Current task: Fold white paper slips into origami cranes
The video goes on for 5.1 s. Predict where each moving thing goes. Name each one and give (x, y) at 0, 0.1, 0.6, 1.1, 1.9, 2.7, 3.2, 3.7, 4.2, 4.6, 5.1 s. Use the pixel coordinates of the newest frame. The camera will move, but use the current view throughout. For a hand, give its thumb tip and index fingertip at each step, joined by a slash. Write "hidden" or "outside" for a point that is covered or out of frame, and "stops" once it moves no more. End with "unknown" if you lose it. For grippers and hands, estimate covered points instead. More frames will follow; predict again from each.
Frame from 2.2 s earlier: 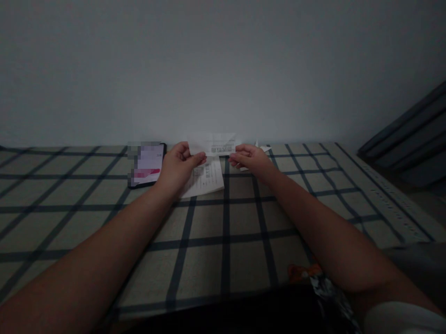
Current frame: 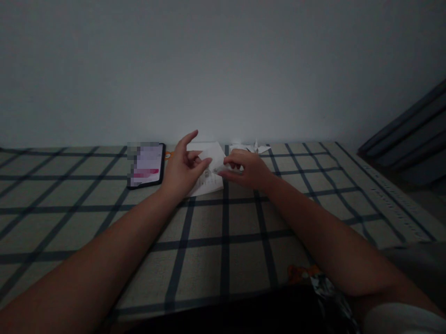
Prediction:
white printed paper slip: (213, 159) (213, 157) (217, 168) (223, 168) (221, 166) (220, 160) (217, 157) (218, 157) (217, 158) (215, 157) (219, 158)
left hand: (211, 161)/(197, 132) (208, 158)/(191, 129) (215, 166)/(203, 135) (216, 166)/(208, 137) (216, 165)/(207, 138) (216, 162)/(212, 165) (217, 164)/(205, 165) (215, 163)/(206, 163) (213, 161)/(208, 160) (213, 160)/(208, 160) (216, 162)/(211, 160)
right hand: (219, 176)/(226, 169) (220, 173)/(225, 168) (221, 171)/(218, 171) (221, 165)/(222, 154) (223, 159)/(228, 162) (232, 148)/(231, 149) (221, 160)/(225, 144) (224, 161)/(232, 140) (224, 165)/(234, 162) (221, 168)/(224, 163) (222, 167)/(226, 161)

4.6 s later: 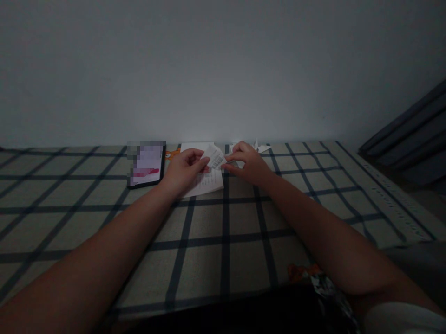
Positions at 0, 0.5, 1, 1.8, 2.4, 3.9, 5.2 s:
left hand: (213, 160)/(208, 160) (216, 161)/(211, 160) (212, 159)/(205, 158) (214, 163)/(208, 162) (218, 166)/(214, 156) (218, 167)/(207, 142) (216, 163)/(201, 140)
right hand: (221, 168)/(224, 163) (222, 167)/(226, 161) (222, 166)/(225, 151) (215, 177)/(222, 135) (218, 170)/(214, 158) (218, 169)/(224, 160) (220, 166)/(224, 150)

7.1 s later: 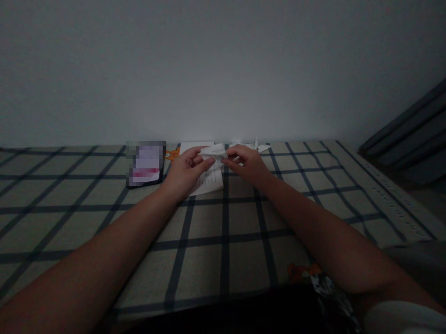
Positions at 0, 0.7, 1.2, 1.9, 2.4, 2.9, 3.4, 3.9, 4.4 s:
white printed paper slip: (215, 154) (217, 158) (215, 158) (215, 165) (216, 167) (213, 165) (212, 161) (212, 160) (216, 164)
left hand: (217, 161)/(214, 149) (220, 164)/(218, 157) (218, 160)/(218, 159) (219, 163)/(217, 163) (217, 163)/(218, 166) (212, 156)/(214, 160) (220, 162)/(214, 160) (218, 162)/(208, 163) (220, 163)/(219, 170)
right hand: (222, 162)/(224, 159) (221, 165)/(222, 149) (221, 163)/(226, 156) (221, 163)/(225, 163) (220, 165)/(223, 166) (218, 168)/(218, 162) (217, 169)/(220, 169) (220, 162)/(221, 166) (220, 163)/(225, 165)

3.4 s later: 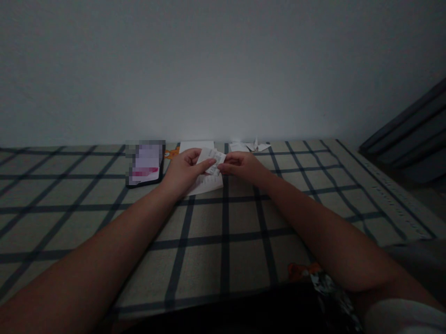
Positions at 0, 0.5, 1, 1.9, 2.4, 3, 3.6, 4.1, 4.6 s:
white printed paper slip: (212, 161) (211, 160) (216, 163) (218, 171) stops
left hand: (219, 161)/(214, 159) (218, 161)/(208, 162) (220, 162)/(218, 169) (218, 161)/(216, 163) (220, 165)/(216, 163) (216, 161)/(214, 158) (214, 163)/(212, 160) stops

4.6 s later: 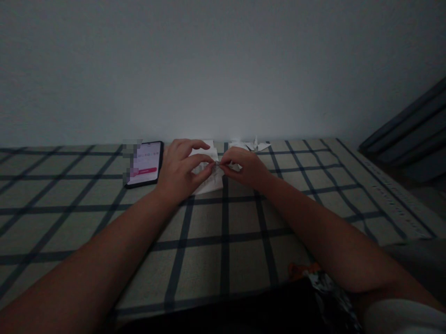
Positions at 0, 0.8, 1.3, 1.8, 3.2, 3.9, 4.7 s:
white printed paper slip: (217, 168) (217, 165) (214, 169) (213, 159) (215, 161) (218, 161) (214, 157)
left hand: (212, 164)/(211, 163) (217, 163)/(215, 161) (213, 157)/(212, 159) (217, 159)/(211, 164) (219, 162)/(214, 166) (220, 166)/(215, 172) (208, 152)/(203, 161)
right hand: (222, 167)/(223, 169) (220, 161)/(221, 158) (217, 167)/(223, 170) (215, 171)/(225, 175) (222, 158)/(229, 170) (225, 154)/(234, 167) (220, 164)/(228, 172)

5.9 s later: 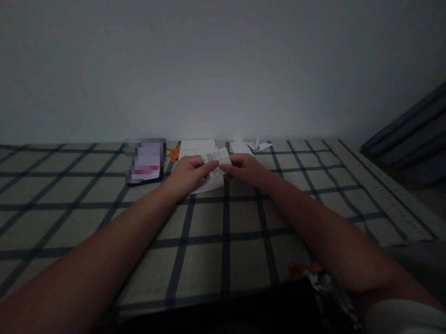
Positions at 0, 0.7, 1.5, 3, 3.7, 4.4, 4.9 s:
right hand: (219, 168)/(223, 174) (223, 166)/(226, 176) (226, 155)/(223, 158) (219, 168)/(218, 160) (218, 173)/(217, 169) (225, 160)/(224, 163) (226, 160)/(225, 163)

